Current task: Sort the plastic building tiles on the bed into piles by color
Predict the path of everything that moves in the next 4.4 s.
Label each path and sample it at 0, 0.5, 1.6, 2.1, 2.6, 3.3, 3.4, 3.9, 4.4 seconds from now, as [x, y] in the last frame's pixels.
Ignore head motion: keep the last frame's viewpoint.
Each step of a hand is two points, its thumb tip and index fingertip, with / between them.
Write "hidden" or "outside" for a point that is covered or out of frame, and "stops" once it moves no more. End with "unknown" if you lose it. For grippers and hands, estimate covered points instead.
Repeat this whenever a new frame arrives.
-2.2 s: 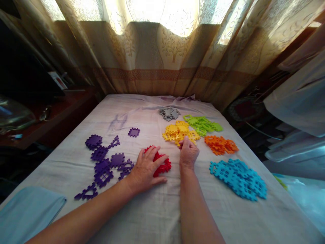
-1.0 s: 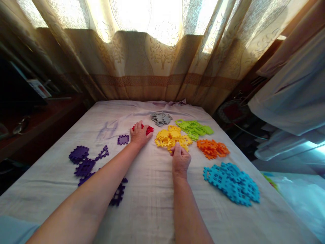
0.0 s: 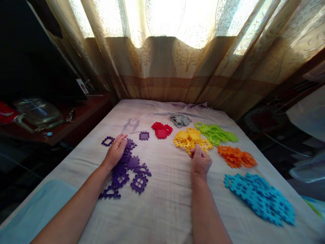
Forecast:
purple four-pane window tile: [139, 182] [139, 182] [152, 175] [170, 168] stops
purple triangle tile: [143, 170] [143, 170] [143, 170] [149, 165] [152, 162] [167, 163] stops
purple arched window tile: [120, 179] [120, 179] [120, 179] [120, 179] [120, 179] [120, 179] [120, 179] [129, 165] [129, 166]
left hand: [124, 140]/[126, 137] [126, 152]/[124, 142] [150, 182]/[154, 179] [164, 168]/[165, 162] [150, 165]/[152, 158] [168, 167]/[170, 159] [164, 167]/[166, 160] [133, 167]/[129, 157] [135, 165]/[135, 163]

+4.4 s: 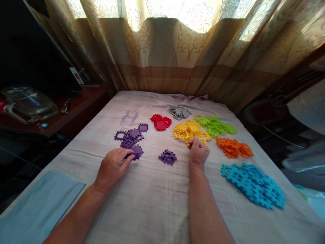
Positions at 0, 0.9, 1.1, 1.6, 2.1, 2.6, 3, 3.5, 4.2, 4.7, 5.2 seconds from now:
purple arched window tile: [127, 156] [168, 155] [168, 155] [168, 155] hidden hidden hidden hidden hidden hidden hidden
purple solid square tile: [137, 151] [137, 151] [137, 151] [138, 152] [168, 152] [168, 149] stops
purple triangle tile: [113, 168] [113, 168] [113, 168] [113, 168] [113, 168] [113, 168] [115, 166] [118, 162] [138, 159] [165, 163] [166, 166]
left hand: [134, 156]/[133, 154] [159, 150]/[160, 145] [142, 150]/[142, 144] [139, 157]/[139, 147] [168, 157]/[168, 143] [161, 157]/[161, 147] [123, 163]/[119, 150] [125, 160]/[122, 148] [141, 160]/[140, 149] [168, 165]/[170, 152] [129, 154]/[122, 142]

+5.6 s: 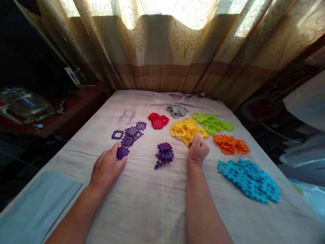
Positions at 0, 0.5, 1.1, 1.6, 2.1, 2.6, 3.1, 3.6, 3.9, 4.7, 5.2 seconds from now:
purple solid square tile: [122, 153] [153, 152] [155, 155] stops
purple window tile: [128, 142] [128, 142] [128, 142] [128, 140] [138, 140] [158, 144] [158, 145] hidden hidden hidden hidden
purple solid square tile: [131, 131] [131, 131] [131, 131] [131, 131] [131, 131] [131, 131] [132, 131] [151, 139] [158, 147] stops
purple solid square tile: hidden hidden hidden hidden hidden [127, 141] [127, 141] [127, 141] [127, 141] [128, 141] [143, 146]
left hand: [124, 155]/[119, 143] [152, 159]/[151, 143] [146, 148]/[146, 139] [129, 144]/[123, 135] [139, 146]/[134, 135] [156, 147]/[154, 139] [136, 134]/[131, 127] [150, 144]/[148, 134] [160, 157]/[158, 142] [132, 144]/[124, 135] [145, 152]/[139, 137]

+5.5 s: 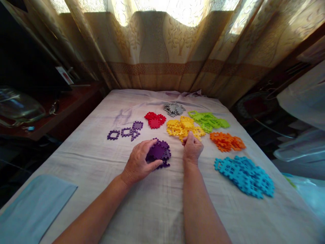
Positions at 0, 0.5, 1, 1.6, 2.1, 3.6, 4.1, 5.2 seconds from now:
purple solid square tile: [158, 152] [163, 167] stops
purple triangle tile: [135, 135] [135, 135] [137, 135] [159, 153] [161, 155] hidden hidden hidden
purple solid square tile: [138, 125] [138, 125] [138, 125] [138, 125] [141, 124] [161, 148] stops
purple square frame tile: [126, 131] [126, 131] [126, 131] [126, 131] hidden [127, 131] [128, 132] [148, 148]
left hand: [160, 161]/[157, 141] [137, 141]/[136, 135] [134, 139]/[134, 135] [160, 157]/[162, 151] [141, 132]/[141, 125] [129, 136]/[126, 127] [129, 136]/[126, 129] [117, 136]/[113, 129]

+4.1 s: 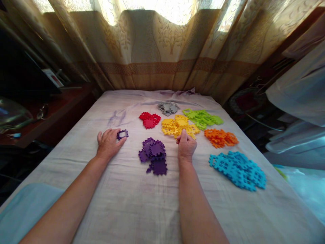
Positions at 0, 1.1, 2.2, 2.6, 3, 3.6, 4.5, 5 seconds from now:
pile of blue tiles: [238, 170] [238, 170] [238, 170] [238, 170] [238, 170] [213, 166] [140, 161] [140, 161]
pile of orange tiles: [221, 138] [221, 138] [221, 138] [221, 138] [221, 138] [221, 138] [224, 139] [183, 130]
purple square frame tile: [122, 134] [143, 149] hidden hidden hidden hidden hidden hidden
purple square frame tile: hidden [107, 137] [146, 151] hidden hidden hidden hidden hidden
left hand: [124, 138]/[121, 131] [111, 139]/[106, 131] [150, 159]/[147, 143] [128, 153]/[127, 145] [129, 153]/[128, 146] [127, 155]/[128, 150] [120, 150]/[121, 143] [119, 150]/[120, 143]
right hand: [184, 128]/[177, 139] [185, 128]/[177, 139] [184, 128]/[176, 140] [184, 128]/[176, 140] [194, 137]/[190, 143] [216, 151]/[214, 147] [208, 123]/[208, 120] [189, 124]/[186, 123]

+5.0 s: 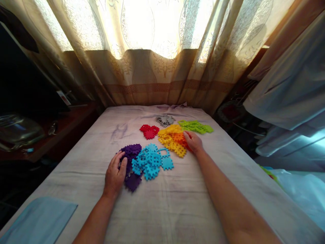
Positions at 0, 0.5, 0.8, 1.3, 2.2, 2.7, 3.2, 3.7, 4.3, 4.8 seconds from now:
pile of red tiles: [149, 131] [149, 131] [149, 131] [149, 131] [149, 131] [133, 131] [118, 138] stops
pile of blue tiles: [151, 161] [151, 161] [151, 161] [151, 161] [151, 161] [151, 161] [151, 161] [151, 161] [151, 161] [120, 184]
pile of orange tiles: [180, 139] [152, 154] [152, 154] [152, 154] [152, 154] [152, 154] [152, 154] [152, 154] [156, 157] [133, 148]
pile of yellow tiles: [172, 139] [122, 144] stops
pile of green tiles: [196, 127] [196, 127] [189, 126] [162, 125] [168, 132] [168, 132] [156, 137] [155, 138] [133, 142] [133, 142]
pile of gray tiles: [166, 120] [166, 120] [166, 120] [166, 120] [166, 120] [138, 125] [128, 132] stops
left hand: [125, 159]/[125, 153] [122, 159]/[122, 153] [121, 159]/[122, 154] [121, 159]/[122, 153] [121, 159]/[121, 153] [122, 159]/[121, 153] [121, 159]/[119, 151] [122, 159]/[119, 151] [123, 157]/[119, 149] [118, 156]/[117, 149]
right hand: [185, 133]/[182, 132] [163, 128]/[162, 126] [196, 119]/[198, 119] [158, 127]/[158, 126] [133, 133]/[134, 132] [135, 125]/[137, 120] [149, 135]/[146, 134] [162, 131]/[163, 129] [163, 159]/[166, 146] [130, 151]/[137, 141]

